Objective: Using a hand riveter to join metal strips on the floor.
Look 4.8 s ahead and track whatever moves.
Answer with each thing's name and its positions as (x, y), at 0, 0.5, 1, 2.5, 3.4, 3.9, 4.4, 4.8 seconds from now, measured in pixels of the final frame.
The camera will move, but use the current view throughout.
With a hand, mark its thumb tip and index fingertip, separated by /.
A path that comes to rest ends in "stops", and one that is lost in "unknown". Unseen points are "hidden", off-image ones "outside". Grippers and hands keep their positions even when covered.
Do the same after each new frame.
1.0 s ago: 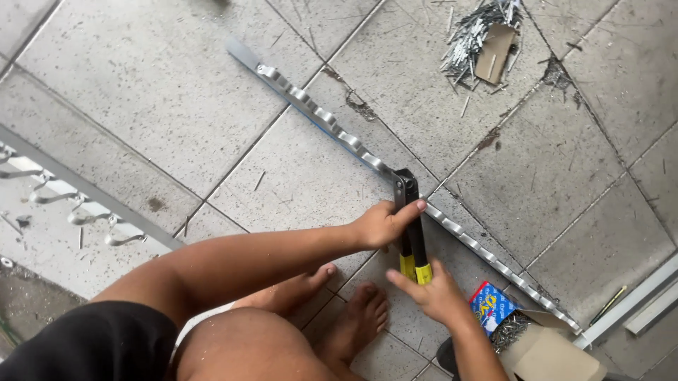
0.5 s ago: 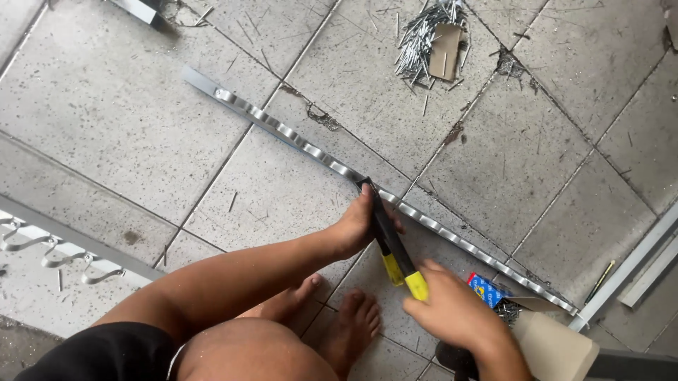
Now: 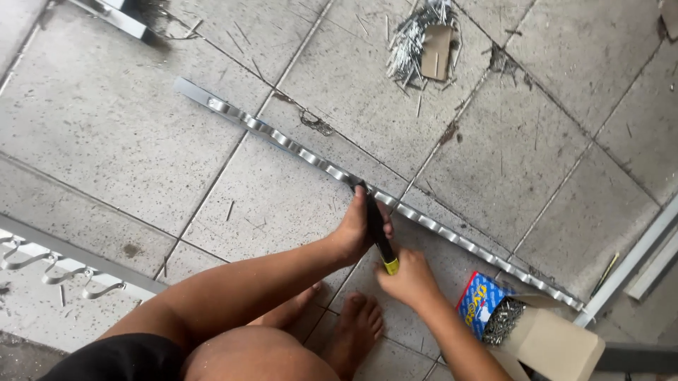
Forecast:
black hand riveter with yellow grips: (376, 225) (377, 226) (384, 239) (385, 243) (372, 294) (366, 290) (377, 293) (371, 282)
small silver rivet: hidden hidden hidden hidden (495, 317) (498, 303) (503, 283) (385, 265)
left hand: (352, 184)/(383, 218) (348, 183)/(387, 219) (364, 192)/(392, 230) (408, 250)/(404, 239) (358, 330)/(365, 305) (352, 324)/(358, 300) (354, 321)/(372, 300) (354, 278)/(356, 272)
right hand: (379, 268)/(392, 267) (379, 272)/(390, 268) (408, 308)/(406, 300) (368, 292)/(376, 292) (494, 325)/(504, 319) unknown

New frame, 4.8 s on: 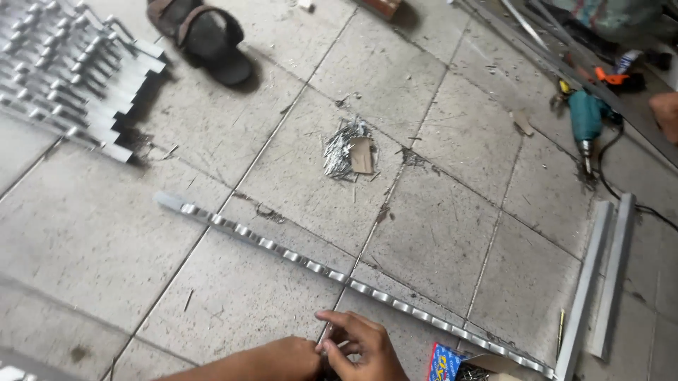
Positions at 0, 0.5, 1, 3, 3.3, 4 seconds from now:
black hand riveter with yellow grips: (326, 373) (328, 380) (320, 372) hidden hidden (349, 293)
long metal strip with hooks: (347, 282) (347, 282) (347, 282) (246, 247) (334, 262) (346, 254)
small silver rivet: (325, 334) (332, 340) (309, 345) hidden hidden hidden
left hand: (309, 369)/(311, 363) outside (292, 374)/(284, 375) (286, 273)/(282, 244) (246, 234)/(244, 216) (270, 247)/(262, 237)
right hand: (328, 347)/(319, 313) (337, 339)/(320, 327) (317, 344)/(305, 343) unknown

